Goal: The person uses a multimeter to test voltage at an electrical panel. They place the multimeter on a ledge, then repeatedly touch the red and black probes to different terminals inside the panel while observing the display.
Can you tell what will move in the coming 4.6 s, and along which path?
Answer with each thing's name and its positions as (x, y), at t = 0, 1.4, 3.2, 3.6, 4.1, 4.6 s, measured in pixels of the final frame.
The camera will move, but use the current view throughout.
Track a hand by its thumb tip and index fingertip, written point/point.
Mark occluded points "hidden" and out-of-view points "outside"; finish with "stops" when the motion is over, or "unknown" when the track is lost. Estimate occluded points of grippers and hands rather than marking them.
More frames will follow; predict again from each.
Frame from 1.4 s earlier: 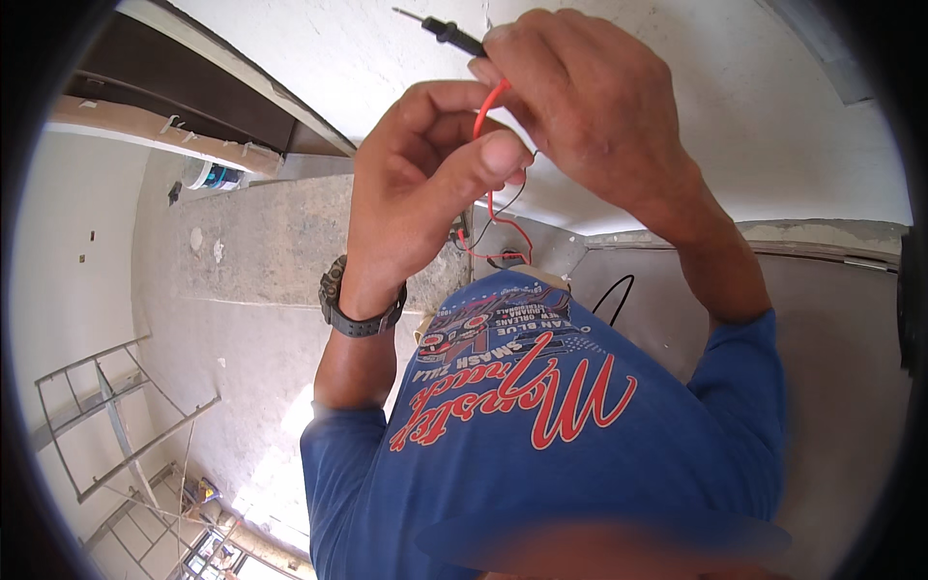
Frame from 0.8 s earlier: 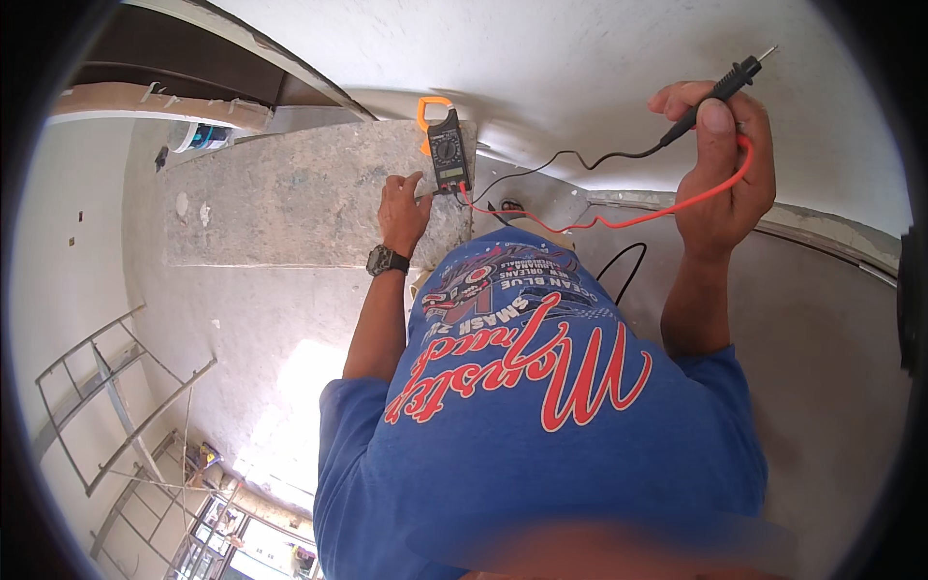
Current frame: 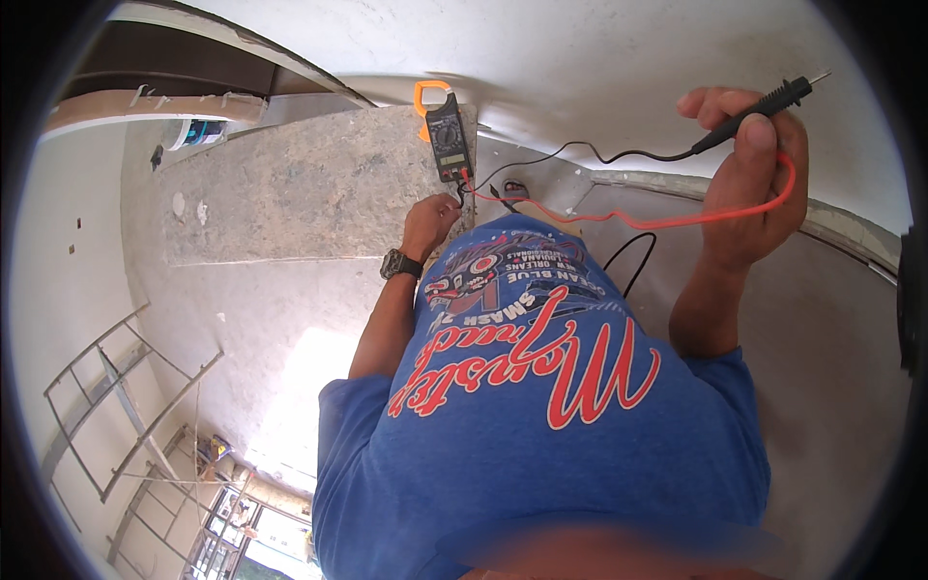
black clamp multimeter with orange jaws: (447, 135) (447, 135) (447, 135) (432, 161) (437, 134) (417, 116)
black test probe: (757, 113) (776, 108) hidden hidden hidden hidden
left hand: (458, 212)/(455, 206) (449, 233)/(447, 228) (463, 235)/(458, 229) (465, 241)/(459, 236) (462, 188)/(456, 184) (365, 100)/(369, 104)
right hand: (760, 119)/(729, 96) (790, 128)/(742, 90) unknown

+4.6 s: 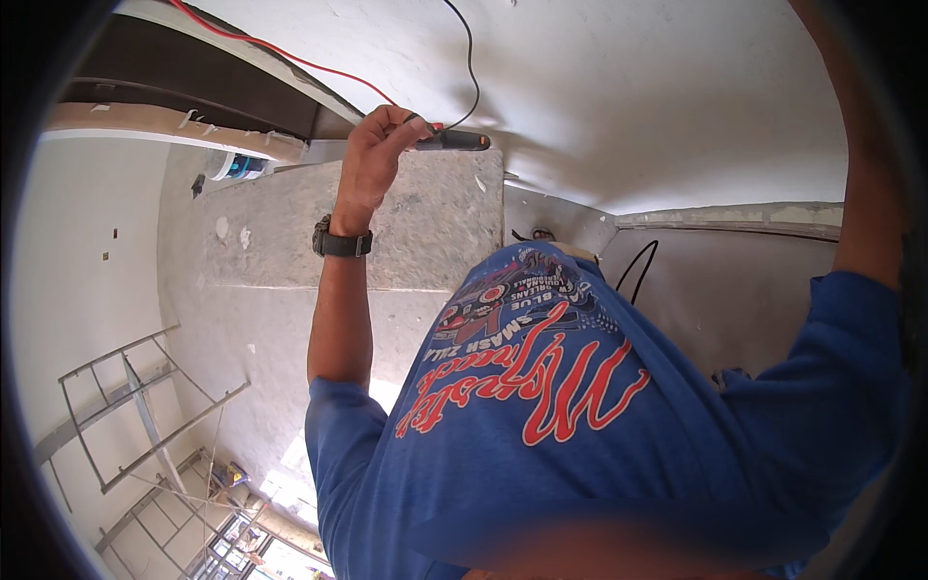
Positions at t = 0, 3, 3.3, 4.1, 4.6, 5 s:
black clamp multimeter with orange jaws: (452, 141) (227, 333) (236, 307) (296, 261) (341, 92) outside
black test probe: hidden outside (606, 149) (406, 191) (445, 90) (550, 11)
red test probe: hidden (809, 175) (603, 219) (442, 238) hidden hidden
left hand: (419, 119)/(421, 124) (171, 322)/(176, 311) (171, 310)/(182, 294) (41, 293)/(42, 250) unknown

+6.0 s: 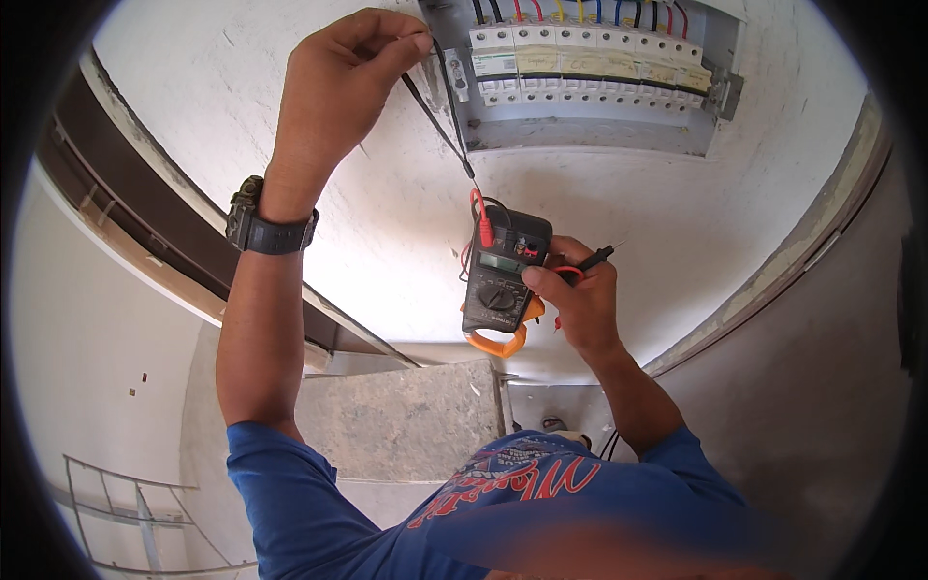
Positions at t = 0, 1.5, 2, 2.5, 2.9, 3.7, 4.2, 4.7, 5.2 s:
black clamp multimeter with orange jaws: (505, 275) (547, 207) (562, 178) (572, 153) (582, 130) (606, 127) (592, 118) (608, 125) (621, 120)
black test probe: (587, 264) (614, 201) (622, 178) (629, 154) (635, 134) (637, 129) (621, 123) (634, 124) (644, 120)
red test probe: (560, 320) (594, 256) (601, 237) hidden hidden hidden hidden hidden hidden
left hand: (421, 47)/(415, 35) (481, 42)/(479, 21) outside outside outside outside outside outside outside
right hand: (522, 272)/(524, 244) (558, 206)/(550, 185) (567, 176)/(554, 163) (583, 146)/(565, 133) (595, 126)/(572, 117) (608, 124)/(582, 116) (593, 117)/(571, 114) (611, 119)/(587, 113) (625, 114)/(604, 114)

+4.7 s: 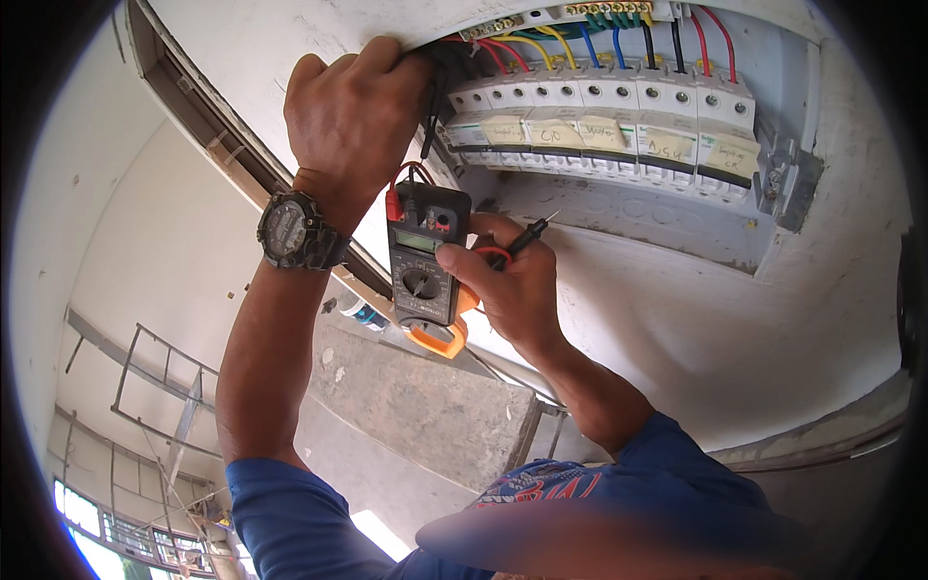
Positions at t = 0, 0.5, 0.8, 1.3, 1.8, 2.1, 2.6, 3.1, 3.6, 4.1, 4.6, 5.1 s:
black clamp multimeter with orange jaws: (426, 261) (442, 254) (439, 252) (433, 260) (438, 256) (445, 258) (455, 251) (433, 264) (453, 247) (448, 233) (432, 252) (427, 275)
black test probe: (521, 242) (539, 236) (531, 234) (524, 241) (525, 235) (532, 236) (538, 231) (517, 245) (527, 232) (520, 220) (513, 241) (503, 279)
left hand: (420, 84)/(422, 78) (427, 85)/(437, 74) (435, 95)/(435, 84) (458, 74)/(448, 72) (469, 79)/(468, 70) (488, 72)/(480, 55) (482, 71)/(483, 50) (458, 70)/(447, 71) (462, 74)/(468, 67) (461, 69)/(475, 58) (446, 94)/(462, 80) (410, 121)/(414, 110)
right hand: (442, 250)/(446, 232) (461, 244)/(461, 235) (455, 241)/(455, 232) (448, 248)/(453, 235) (452, 243)/(454, 229) (460, 245)/(462, 233) (466, 241)/(468, 228) (444, 257)/(449, 239) (462, 242)/(463, 228) (455, 229)/(457, 217) (443, 246)/(449, 230) (436, 282)/(445, 257)

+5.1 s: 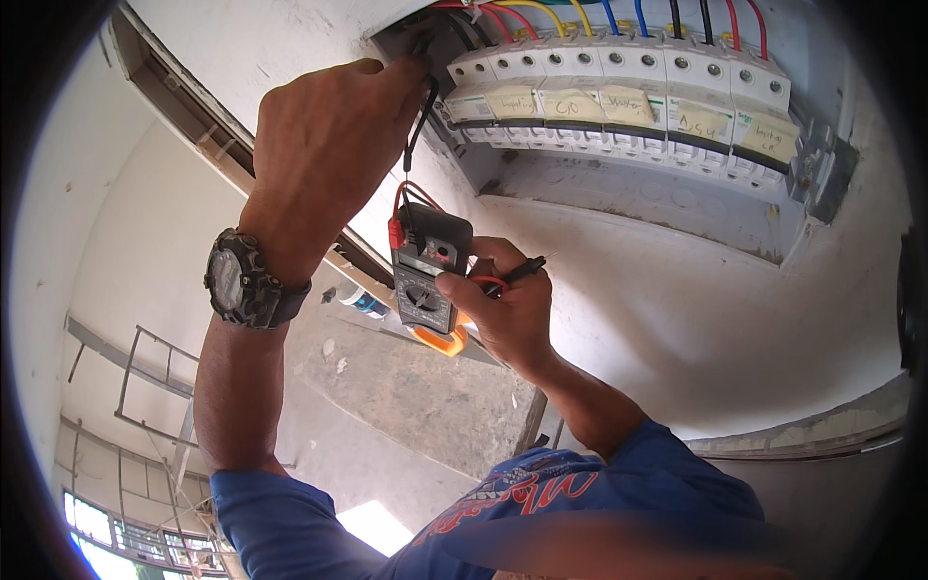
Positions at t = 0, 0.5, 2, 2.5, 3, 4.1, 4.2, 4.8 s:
black clamp multimeter with orange jaws: (429, 273) (434, 281) (465, 258) (503, 253) stops
black test probe: (518, 274) (491, 296) (463, 325) (436, 370) (345, 362) (311, 400) (314, 402) (322, 408)
red test probe: hidden hidden (438, 359) (421, 386) hidden hidden hidden (315, 415)
left hand: (403, 91)/(407, 79) (362, 145)/(344, 120) (391, 289)/(392, 268) (412, 310)/(428, 303) (398, 319)/(412, 311) (263, 340)/(272, 327) (258, 347)/(267, 333) (294, 409)/(285, 378)
right hand: (440, 281)/(449, 251) (426, 289)/(440, 263) (448, 303)/(446, 293) (422, 364)/(426, 353) (329, 365)/(325, 351) (310, 417)/(302, 398) (313, 421)/(305, 401) (322, 419)/(318, 397)

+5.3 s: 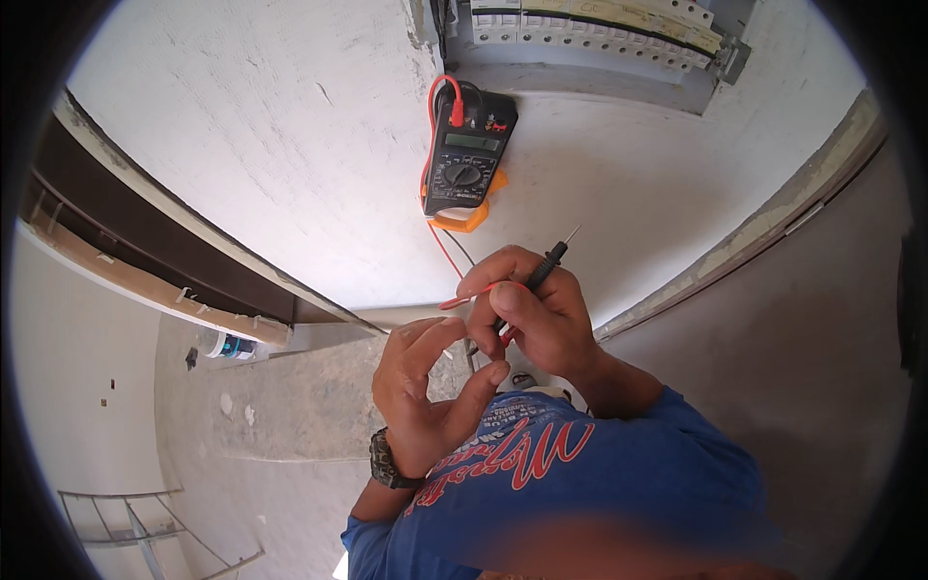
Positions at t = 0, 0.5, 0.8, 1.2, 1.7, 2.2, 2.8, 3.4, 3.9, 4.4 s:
black test probe: (532, 283) (476, 282) (426, 308) (463, 323) (299, 335) (201, 310) (286, 140) (413, 27) (421, 55) (380, 8)
red test probe: (509, 336) hidden hidden hidden (540, 271) (666, 282) (685, 91) outside outside outside
left hand: (495, 359)/(453, 312) (459, 332)/(439, 308) (394, 327)/(387, 319) (443, 356)/(440, 326) (305, 351)/(299, 317) (205, 345)/(195, 305) (223, 274)/(270, 144) (434, 64)/(411, 20) (432, 84)/(423, 45) (392, 26)/outside
right hand: (496, 290)/(467, 297) (443, 290)/(426, 284) (434, 315)/(425, 277) (474, 304)/(457, 290) (524, 279)/(511, 249) (740, 414)/(690, 232) (694, 156)/(686, 89) outside outside outside

